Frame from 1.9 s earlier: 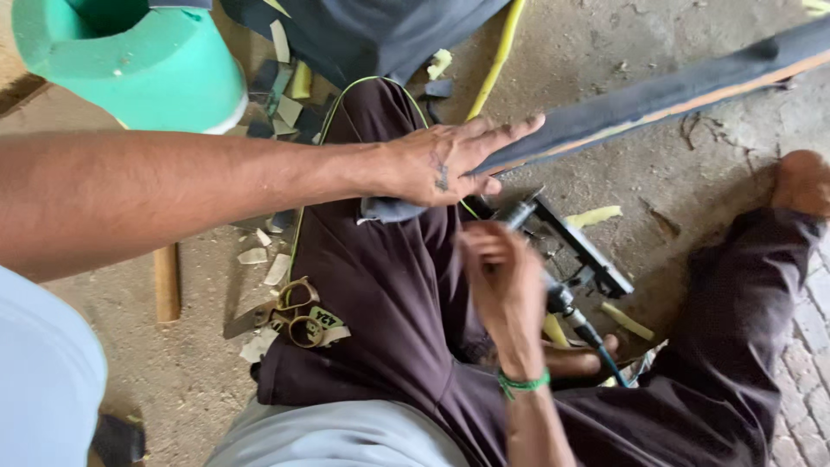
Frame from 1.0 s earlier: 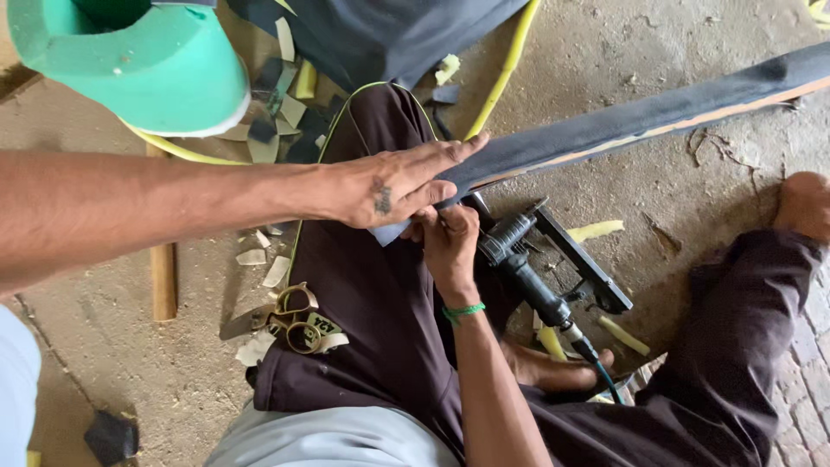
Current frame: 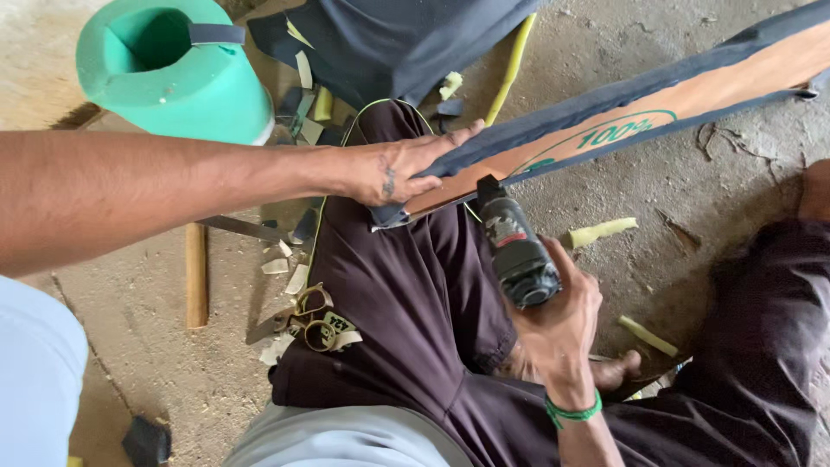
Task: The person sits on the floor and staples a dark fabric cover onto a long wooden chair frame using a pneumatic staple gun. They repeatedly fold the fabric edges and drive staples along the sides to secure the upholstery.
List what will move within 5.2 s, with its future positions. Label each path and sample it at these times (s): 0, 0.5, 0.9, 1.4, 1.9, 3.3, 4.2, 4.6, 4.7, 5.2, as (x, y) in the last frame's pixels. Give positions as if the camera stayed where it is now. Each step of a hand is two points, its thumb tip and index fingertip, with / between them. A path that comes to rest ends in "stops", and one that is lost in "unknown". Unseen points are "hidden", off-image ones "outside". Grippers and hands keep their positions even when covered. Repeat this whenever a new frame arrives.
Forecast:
long wooden board covered in dark gray fabric: (622, 118) (613, 120) (612, 116) (612, 107) (587, 112) (575, 104) (553, 91) (569, 108) (566, 110) (572, 149)
black pneumatic staple gun: (519, 249) (494, 245) (494, 243) (551, 270) stops
left hand: (433, 187)/(474, 122) (439, 193)/(483, 125) (443, 199)/(483, 121) (446, 204)/(480, 129) (357, 224)/(368, 183) (381, 197)/(372, 168) (379, 191)/(370, 164) (378, 199)/(385, 197) (383, 212)/(385, 212) (399, 134)/(406, 104)
right hand: (504, 274)/(523, 243) (486, 279)/(502, 233) (495, 278)/(511, 233) (485, 240)/(512, 193) (414, 213)/(392, 163) (395, 174)/(394, 162) (405, 195)/(403, 182) (417, 187)/(398, 222) (414, 198)/(399, 224) (401, 238)/(389, 258)

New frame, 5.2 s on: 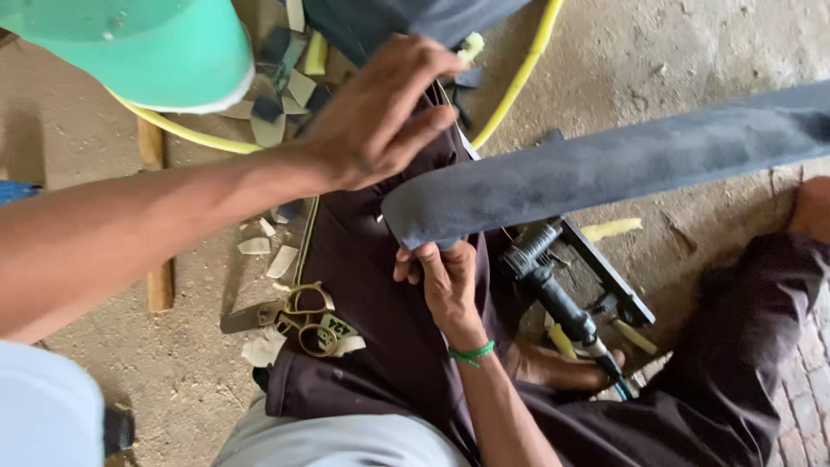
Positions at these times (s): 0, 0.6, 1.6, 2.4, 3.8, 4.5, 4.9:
long wooden board covered in dark gray fabric: (635, 158) (665, 124) (643, 133) (642, 128) (678, 231) stops
black pneumatic staple gun: (564, 279) (564, 279) (574, 257) (488, 284) (566, 315) stops
left hand: (444, 120)/(452, 78) (473, 175)/(499, 134) (440, 203)/(467, 132) (427, 217)/(463, 131) (428, 303)/(488, 290) (642, 235)/(651, 199) (620, 222)/(629, 201)
right hand: (419, 235)/(400, 253) (413, 210)/(399, 227) (542, 276)/(577, 252) (468, 315)/(491, 267) (616, 363)/(622, 304) (623, 333)/(623, 324) (615, 338)/(617, 327)

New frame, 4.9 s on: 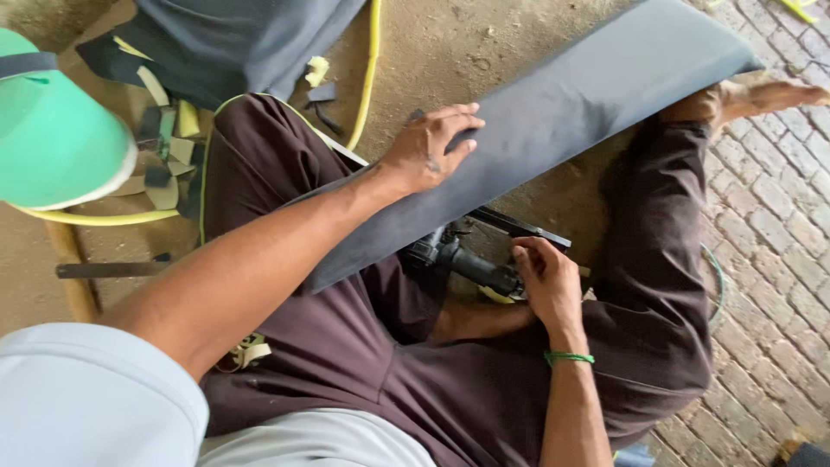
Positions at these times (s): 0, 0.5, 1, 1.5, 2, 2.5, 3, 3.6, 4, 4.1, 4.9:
left hand: (477, 147)/(480, 127) (471, 147)/(476, 125) (471, 144)/(473, 121) (472, 143)/(476, 120) (472, 144)/(476, 122) (472, 143)/(475, 121) (472, 144)/(476, 122) (474, 144)/(477, 122) (474, 145)/(478, 124) (474, 145)/(478, 123) (496, 175)/(496, 140)
right hand: (518, 250)/(520, 241) (515, 250)/(516, 240) (514, 246)/(515, 237) (517, 244)/(517, 237) (516, 245)/(516, 238) (517, 244)/(516, 237) (516, 245)/(516, 238) (562, 241)/(545, 235) (651, 254)/(607, 271) (645, 251)/(602, 267) (635, 235)/(587, 212)

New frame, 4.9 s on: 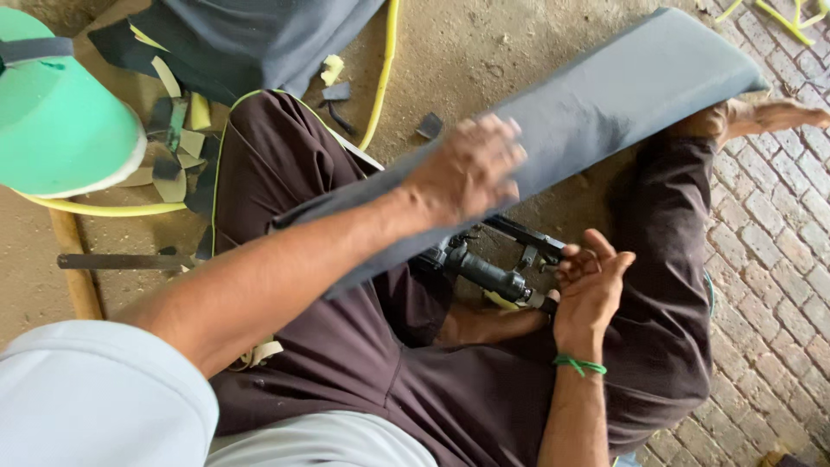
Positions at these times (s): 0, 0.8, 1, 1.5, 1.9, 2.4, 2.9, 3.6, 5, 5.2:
long wooden board covered in dark gray fabric: (532, 145) (498, 179) (439, 201) (449, 194) (392, 189) (396, 180) (433, 178) (445, 189) stops
left hand: (508, 185)/(509, 150) (422, 264)/(483, 191) (364, 292)/(412, 186) (436, 224)/(474, 128) (442, 176)/(480, 85) (415, 195)/(428, 103) (424, 202)/(447, 115) (435, 217)/(457, 133) stops
right hand: (642, 252)/(594, 227) (581, 242)/(555, 230) (574, 234)/(547, 225) (556, 236)/(533, 234) (551, 237)/(530, 236) (539, 234)/(523, 235) stops

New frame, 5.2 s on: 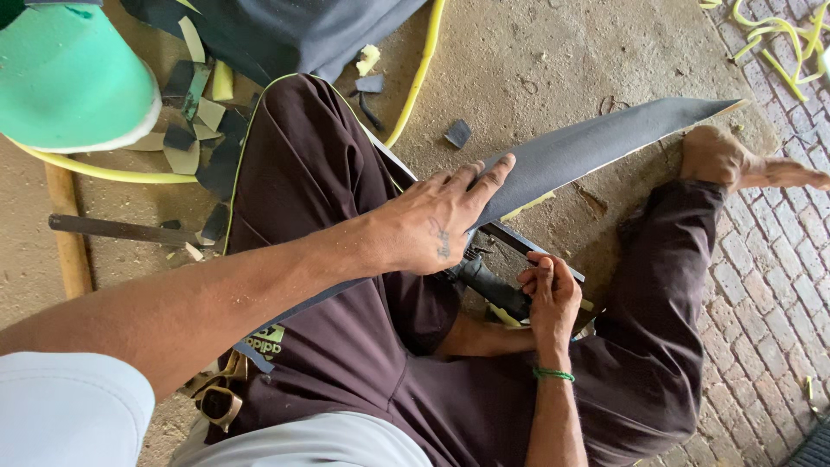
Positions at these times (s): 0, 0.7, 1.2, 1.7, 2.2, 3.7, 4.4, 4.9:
long wooden board covered in dark gray fabric: (480, 201) (481, 203) (481, 203) (480, 205) (405, 287) (398, 280) (325, 232) (378, 229)
left hand: (461, 230)/(503, 156) (460, 230)/(505, 158) (461, 229)/(504, 159) (457, 231)/(502, 160) (481, 319)/(523, 247) (463, 308)/(519, 230) (610, 200)/(627, 164) (631, 197)/(634, 176)
right hand: (545, 257)/(529, 256) (544, 258)/(529, 257) (543, 258)/(528, 257) (543, 259)/(528, 258) (665, 245)/(631, 228) (672, 206)/(659, 219) (658, 177)/(646, 202) (667, 199)/(644, 224)

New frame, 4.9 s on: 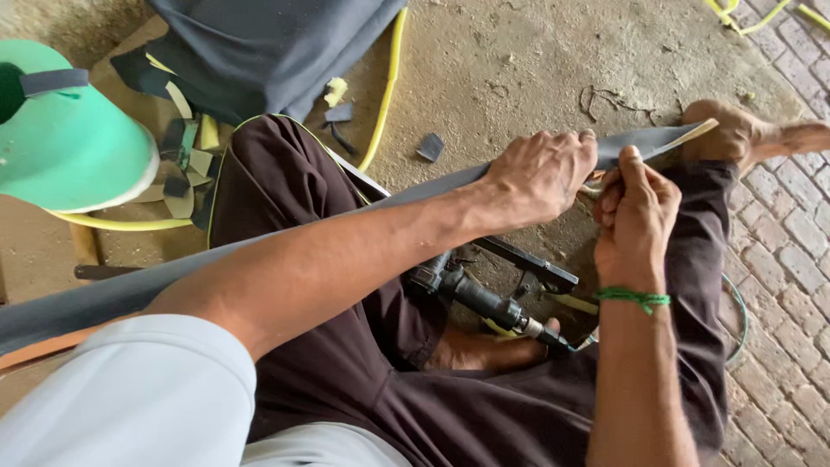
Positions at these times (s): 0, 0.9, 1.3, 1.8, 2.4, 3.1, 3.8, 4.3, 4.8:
long wooden board covered in dark gray fabric: (337, 233) (377, 237) (358, 230) (345, 228) (345, 224) (345, 221) (345, 216) (363, 221) (383, 242)
black pneumatic staple gun: (482, 283) (482, 283) (482, 283) (482, 283) (641, 256) (696, 221) (681, 226) (584, 251) (564, 239)
left hand: (588, 157)/(592, 134) (635, 137)/(621, 171) (645, 152)/(620, 153) (639, 171)/(645, 123) (626, 149)/(633, 101) (616, 156)/(638, 109) (593, 158)/(618, 111) (611, 168)/(633, 117) (639, 213)/(652, 142)
right hand: (637, 152)/(616, 184) (657, 166)/(616, 182) (644, 174)/(611, 181) (473, 288)/(491, 242) (607, 268)/(617, 247) (672, 219)/(703, 208) (656, 229)/(680, 213) (550, 261)/(556, 244) (587, 219)/(575, 239)

